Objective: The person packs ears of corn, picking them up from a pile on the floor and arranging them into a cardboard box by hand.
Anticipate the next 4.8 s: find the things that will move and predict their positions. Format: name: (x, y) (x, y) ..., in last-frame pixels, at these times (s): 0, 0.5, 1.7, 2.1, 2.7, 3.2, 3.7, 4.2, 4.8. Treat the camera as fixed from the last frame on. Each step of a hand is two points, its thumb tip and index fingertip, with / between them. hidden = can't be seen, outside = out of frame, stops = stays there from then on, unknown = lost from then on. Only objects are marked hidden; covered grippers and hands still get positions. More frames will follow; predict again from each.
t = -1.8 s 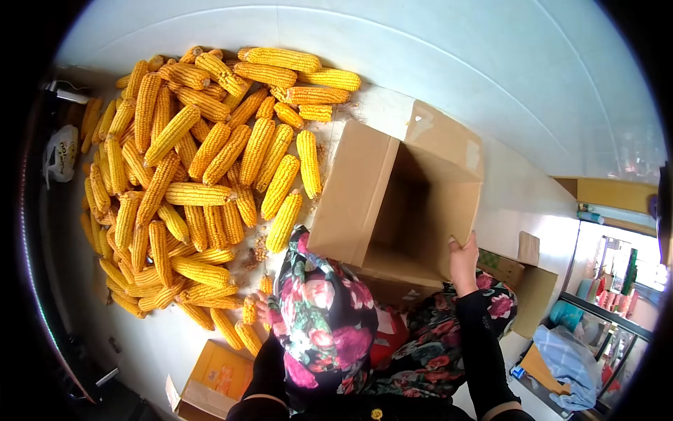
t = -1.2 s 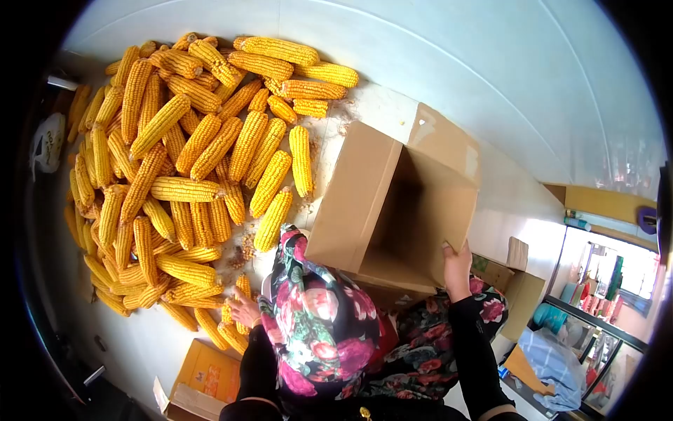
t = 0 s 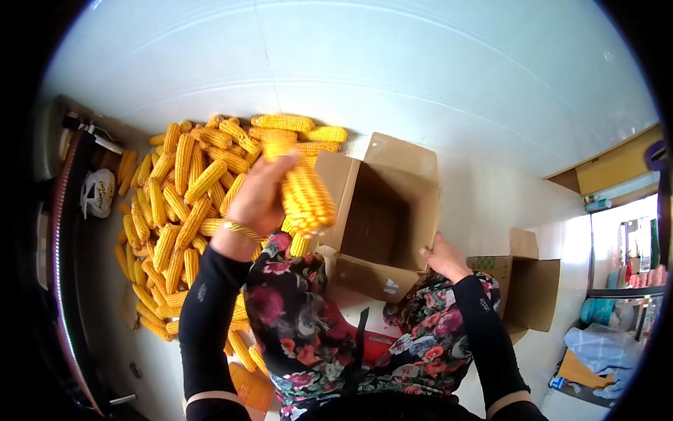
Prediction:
plain brown cardboard box: (383, 218) (386, 215) (369, 227) (376, 229) (374, 220) (375, 221) (401, 227) (412, 210) (394, 224)
orange-yellow ear of corn: (300, 187) (369, 222) (355, 235) stops
yellow ear of corn: hidden hidden hidden hidden (280, 288) (240, 277) (388, 228) (377, 232) (371, 235)
left hand: (291, 155)/(298, 156) (375, 221)/(372, 203) (255, 239)/(245, 220) (277, 334)/(269, 328) (293, 302)/(271, 299) (240, 278)/(242, 278) (386, 220)/(386, 231) (380, 249)/(379, 226) (401, 260)/(402, 237)
right hand: (426, 248)/(438, 232) (416, 259)/(421, 250) (415, 259)/(416, 258) (424, 260)/(423, 250) (405, 241)/(406, 224) (408, 238)/(411, 222) (435, 240)/(438, 230) (440, 233)/(443, 217) (437, 229)/(440, 226)

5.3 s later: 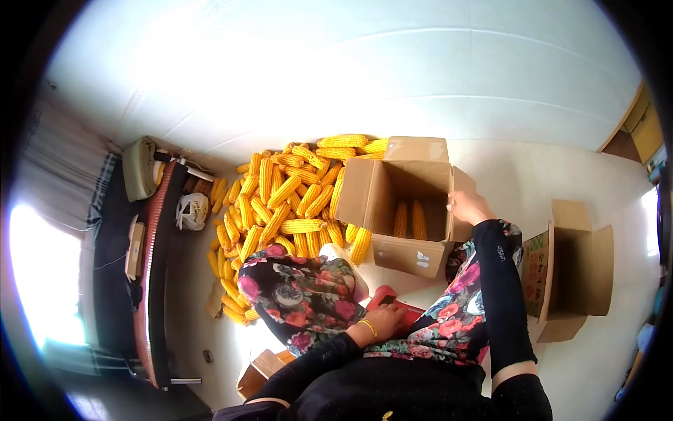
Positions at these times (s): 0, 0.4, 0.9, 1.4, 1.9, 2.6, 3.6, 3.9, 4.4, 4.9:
plain brown cardboard box: (408, 206) (408, 206) (408, 206) (408, 204) (411, 204) (407, 201) (411, 199) (411, 196) (411, 200) (420, 218)
yellow ear of corn: (361, 244) (361, 244) (361, 244) (361, 244) (361, 244) hidden (414, 213) (426, 224) (435, 224) (435, 224)
left hand: (401, 323)/(405, 309) (404, 325)/(408, 314) (398, 322)/(405, 310) (395, 270)/(397, 265) (353, 261)/(351, 258) (369, 259)/(366, 262) (414, 206)/(419, 216) (434, 232)/(429, 233) (386, 201)/(374, 179) (384, 255)/(380, 256)
right hand: (450, 205)/(453, 201) (452, 206)/(454, 199) (452, 205)/(454, 196) (455, 193)/(462, 189) (450, 208)/(456, 198) (437, 195)/(440, 181) (448, 194)/(452, 188) (454, 185)/(457, 179) (448, 190)/(454, 187) (442, 195)/(448, 191)

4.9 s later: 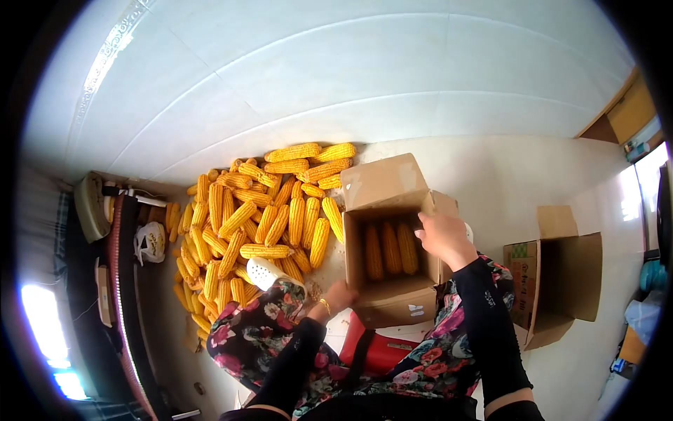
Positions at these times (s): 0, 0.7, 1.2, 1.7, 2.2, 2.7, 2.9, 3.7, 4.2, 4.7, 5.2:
plain brown cardboard box: (391, 242) (383, 243) (384, 237) (380, 240) stops
yellow ear of corn: (319, 243) (319, 243) (319, 243) (320, 237) (256, 244) (365, 263) (396, 253) (398, 260) (384, 248) stops
left hand: (355, 291)/(351, 290) (317, 258)/(313, 260) (322, 255)/(313, 257) (324, 264)/(325, 268) (277, 272)/(271, 272) (330, 271)/(324, 248) (314, 286)/(309, 262) (295, 299)/(290, 275) (297, 295)/(296, 271) (296, 289)/(293, 267) (276, 262)/(270, 250)
right hand: (418, 231)/(425, 223) (415, 234)/(417, 218) (412, 234)/(411, 214) (409, 231)/(409, 213) (397, 234)/(397, 214) (394, 281)/(395, 258) (399, 271)/(414, 258) (393, 260)/(401, 250) (390, 250)/(396, 244) (388, 274)/(390, 270) (357, 297)/(363, 294)

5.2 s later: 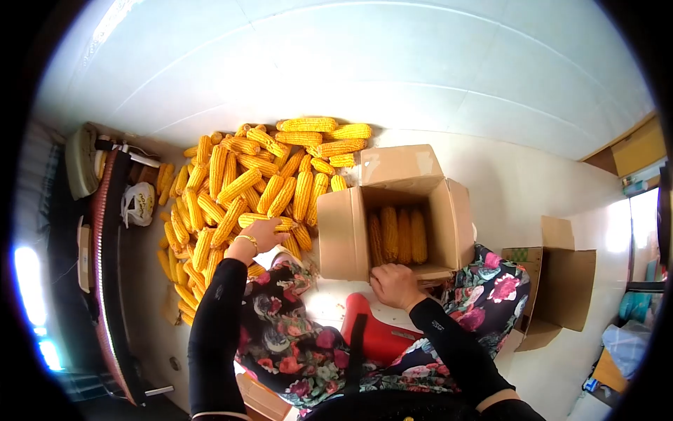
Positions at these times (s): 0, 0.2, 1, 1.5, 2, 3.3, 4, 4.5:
plain brown cardboard box: (400, 223) (398, 221) (392, 219) (402, 228) (412, 228) (397, 221) stops
orange-yellow ear of corn: (282, 197) (282, 197) (287, 198) (384, 226) (414, 240) (409, 230) stops
left hand: (287, 235)/(279, 221) (279, 218)/(272, 211) (284, 199)/(289, 206) (361, 233)/(377, 242) (412, 253)/(407, 252) (411, 246)/(412, 230) (390, 207)/(403, 213) (371, 169)/(442, 193)
right hand: (372, 281)/(379, 278) (370, 290)/(377, 278) (365, 290)/(374, 279) (415, 252)/(419, 243) (466, 214)/(466, 208) (433, 214)/(437, 210) (418, 202)/(420, 200) (466, 202)/(415, 183)

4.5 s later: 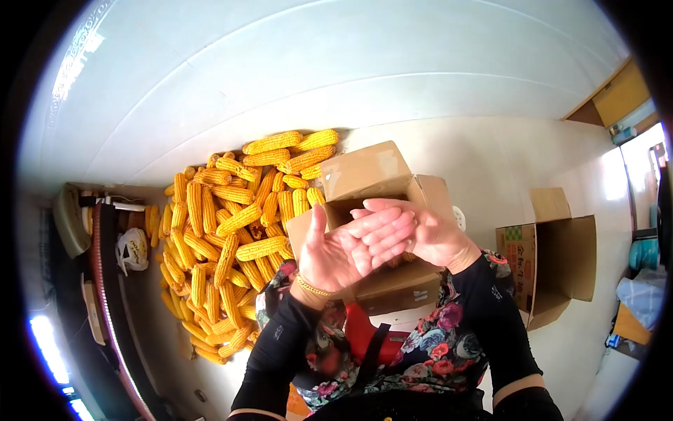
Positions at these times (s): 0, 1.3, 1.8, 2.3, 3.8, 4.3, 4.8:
left hand: (314, 200)/(398, 209) (354, 200)/(365, 187) (379, 218)/(384, 198) (320, 198)/(340, 244) (389, 241)/(393, 205) (384, 236)/(383, 195) (386, 235)/(386, 195)
right hand: (421, 220)/(367, 203) (363, 208)/(367, 186) (393, 186)/(393, 184) (384, 170)/(353, 181) (388, 220)/(381, 210) (363, 222)/(352, 213) (367, 212)/(356, 214)

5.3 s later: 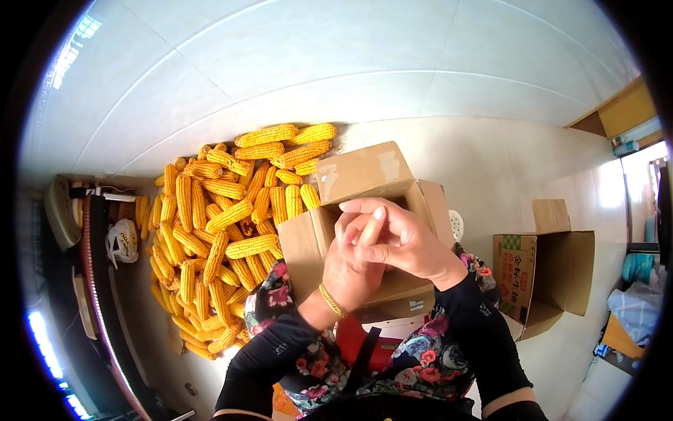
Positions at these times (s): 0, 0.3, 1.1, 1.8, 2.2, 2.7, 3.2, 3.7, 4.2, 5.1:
large yellow ear of corn: (252, 246) (252, 246) (253, 245) (244, 241) (289, 266) (381, 263) (385, 234) (383, 247) (381, 253) (386, 221)
left hand: (379, 246)/(382, 206) (376, 246)/(384, 205) (254, 255)/(254, 235) (249, 252)/(242, 228) (284, 274)/(292, 271) (384, 278)/(383, 243) (328, 214)/(299, 186) (347, 221)/(330, 195) (352, 221)/(338, 197) (350, 229)/(343, 208)
right hand: (360, 254)/(345, 210) (363, 246)/(350, 195) (362, 223)/(359, 211) (359, 225)/(356, 214) (358, 241)/(353, 214) (384, 264)/(370, 225) (376, 248)/(394, 225) (372, 249)/(388, 231) (361, 249)/(376, 228) (344, 245)/(342, 224)

